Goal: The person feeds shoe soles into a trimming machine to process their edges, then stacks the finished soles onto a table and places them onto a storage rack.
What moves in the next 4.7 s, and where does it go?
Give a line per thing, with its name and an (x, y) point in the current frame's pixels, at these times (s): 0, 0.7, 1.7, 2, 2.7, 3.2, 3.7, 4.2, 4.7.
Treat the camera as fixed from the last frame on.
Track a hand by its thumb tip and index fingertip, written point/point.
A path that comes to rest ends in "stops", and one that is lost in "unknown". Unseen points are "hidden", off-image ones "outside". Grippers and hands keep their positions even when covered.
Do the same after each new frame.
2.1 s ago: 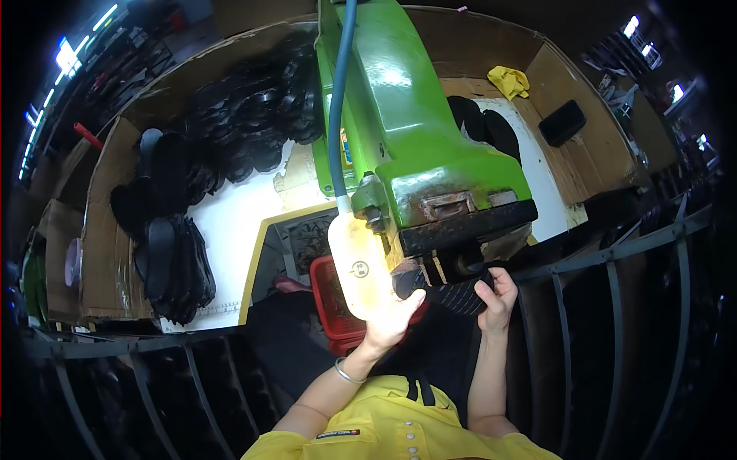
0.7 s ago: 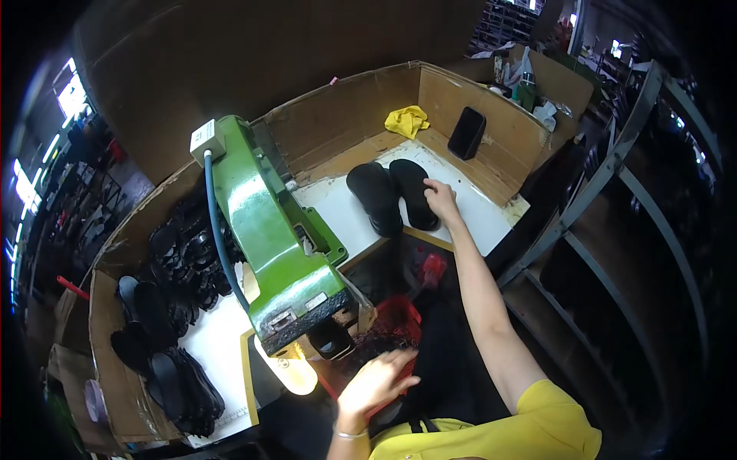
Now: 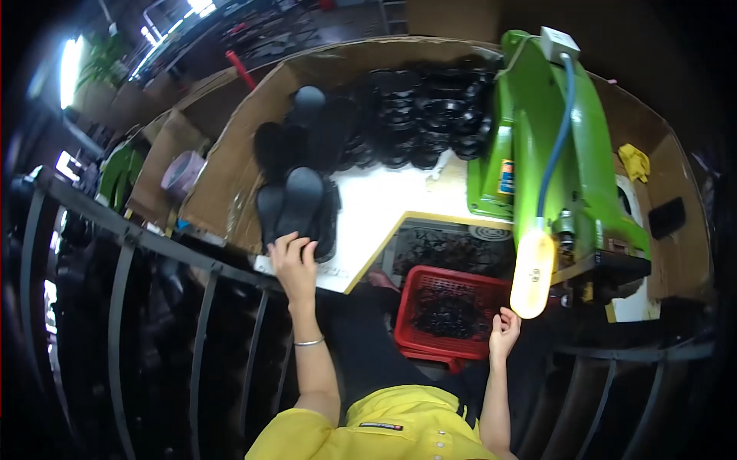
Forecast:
black shoe sole: (299, 205) (296, 213) (525, 305) (483, 305) (512, 325) (534, 315) (505, 310) (516, 330) (525, 314)
left hand: (312, 247)/(305, 239) (294, 245)/(293, 236) (504, 299)/(502, 282) (439, 305)/(433, 295) (501, 322)/(502, 302) (510, 307)/(511, 284) (453, 327)/(452, 317) (501, 317)/(502, 304) (486, 310)/(480, 293)
right hand: (498, 315)/(503, 308) (482, 331)/(484, 326) (552, 314)/(558, 303) (511, 317)/(521, 309) (499, 355)/(501, 340) (570, 304)/(579, 289) (509, 309)/(537, 279) (508, 356)/(514, 346) (545, 319)/(554, 308)

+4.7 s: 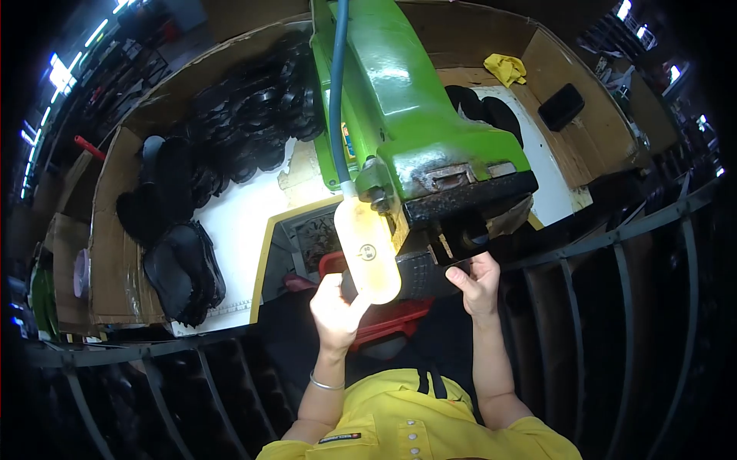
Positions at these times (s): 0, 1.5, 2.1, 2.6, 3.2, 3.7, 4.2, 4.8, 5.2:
stack of black shoe soles: (484, 113) (521, 158) (662, 326) hidden hidden hidden hidden hidden hidden
black shoe sole: hidden hidden hidden hidden hidden hidden (166, 305) (152, 290) (313, 313)
left hand: (373, 288)/(358, 274) (487, 157)/(488, 156) (624, 329)/(640, 291) unknown
right hand: (447, 268)/(454, 251) (529, 175)/(544, 178) (637, 374)/(660, 356) unknown

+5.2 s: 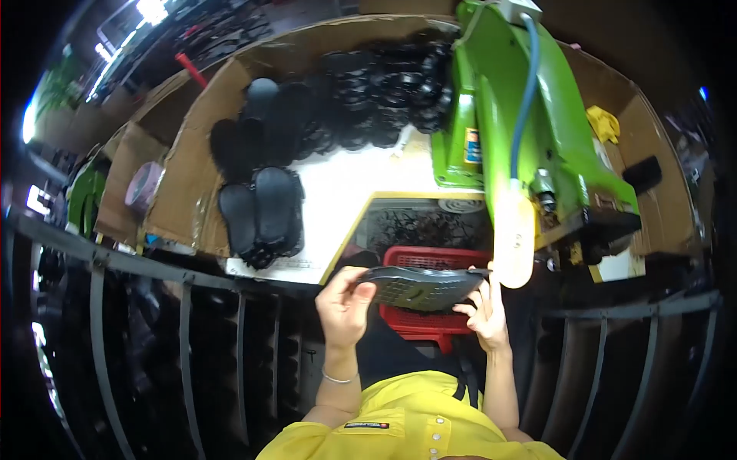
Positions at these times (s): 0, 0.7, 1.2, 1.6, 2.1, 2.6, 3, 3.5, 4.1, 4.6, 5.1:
black shoe sole: (421, 287) (500, 307) (519, 301) (505, 300) (512, 305) (541, 280) (489, 273) (512, 274) (525, 285) (493, 283) hidden
left hand: (372, 282)/(369, 273) (495, 294)/(492, 288) (495, 307)/(495, 292) (502, 306)/(497, 280) (497, 289)/(488, 294) (506, 293)/(502, 266) (457, 270)/(451, 259) (492, 298)/(491, 285) (492, 287)/(488, 267) (442, 308)/(436, 299) (322, 249)/(309, 230)
right hand: (466, 320)/(485, 270) (475, 344)/(461, 327) (522, 334)/(524, 320) (474, 344)/(482, 328) (500, 345)/(507, 325) (576, 277)/(582, 262) (523, 279)/(533, 259) (501, 275)/(519, 257) (554, 286)/(557, 277) (499, 281)/(506, 272) (560, 236)/(569, 223)

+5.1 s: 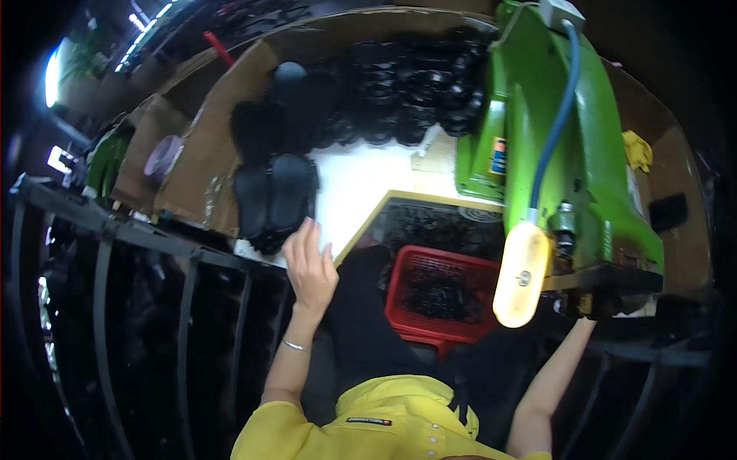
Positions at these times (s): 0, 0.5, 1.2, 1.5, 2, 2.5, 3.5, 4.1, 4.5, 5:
black shoe sole: (290, 193) (286, 191) (481, 337) (506, 326) (504, 332) (529, 327) (511, 304) (526, 319) (475, 300) (600, 307)
left hand: (328, 246)/(316, 225) (283, 231)/(279, 221) (477, 326)/(475, 301) (515, 323)/(510, 310) (492, 321)/(492, 312) (505, 318)/(505, 298) (490, 315)/(492, 298) (498, 315)/(500, 296) (438, 281)/(436, 263) (356, 256)/(342, 231)
right hand: (576, 264)/(588, 252) (532, 288)/(546, 268) (465, 355)/(474, 340) (465, 347)/(482, 321) (495, 360)/(505, 345) (551, 343)/(564, 328) (500, 303)/(523, 282) (565, 319)/(572, 309) (515, 309)/(528, 290) (596, 306)/(612, 305)

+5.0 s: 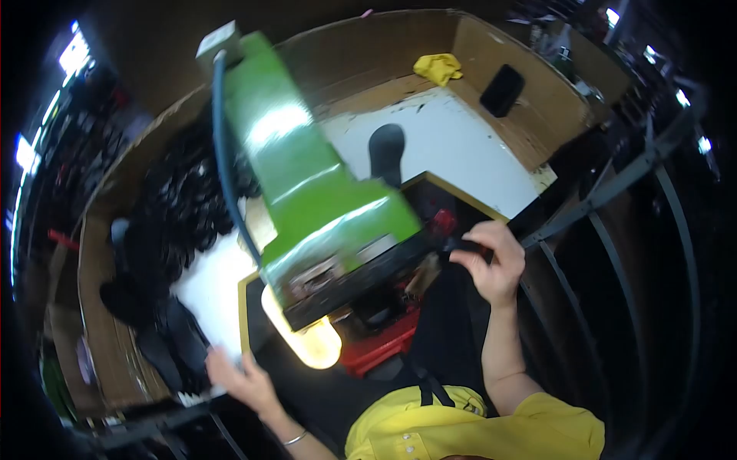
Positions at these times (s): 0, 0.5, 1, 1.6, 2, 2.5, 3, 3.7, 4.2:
black shoe sole: (458, 246) (439, 140) (431, 139) hidden hidden hidden hidden hidden hidden
black shoe sole: (184, 339) (187, 337) (275, 368) (382, 344) (382, 332) (408, 318) (355, 321) (364, 313) (382, 322)
left hand: (246, 354)/(220, 345) (208, 369)/(197, 362) (273, 376)/(260, 371) (378, 326)/(355, 310) (385, 319)/(372, 308) (388, 316)/(377, 303) (341, 323)/(328, 311) (382, 315)/(374, 306) (377, 324)/(360, 310)
right hand: (453, 250)/(466, 237) (407, 193)/(410, 164) (404, 167)/(411, 146) (401, 361)/(398, 349) (389, 367)/(383, 350) (458, 305)/(456, 274) (416, 284)/(411, 249) (382, 306)/(385, 281) (445, 295)/(447, 289)

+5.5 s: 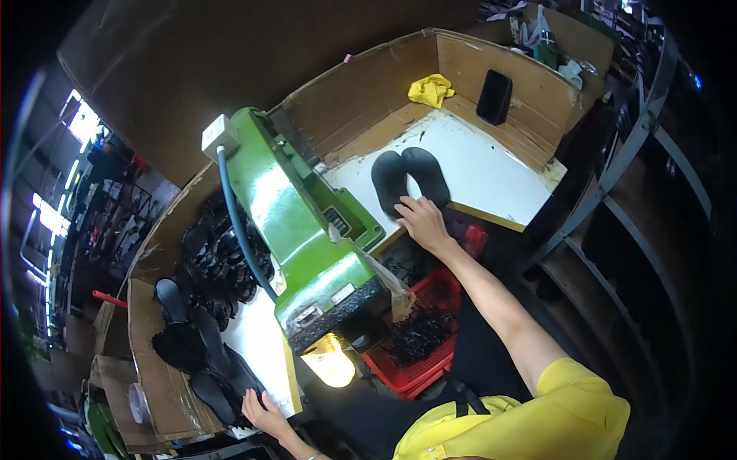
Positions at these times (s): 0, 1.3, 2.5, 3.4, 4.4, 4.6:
black shoe sole: (242, 379) (342, 388) (395, 356) (429, 335) (374, 345) (394, 341)
left hand: (261, 396)/(251, 392) (313, 374)/(324, 374) (399, 343)/(391, 337) (408, 338)/(391, 328) (394, 361)/(379, 346) (402, 345)/(394, 336)
right hand: (401, 220)/(399, 207) (409, 374)/(400, 340) (404, 383)/(401, 360) (462, 329)/(467, 308) (387, 348)/(392, 305) (410, 353)/(408, 332)

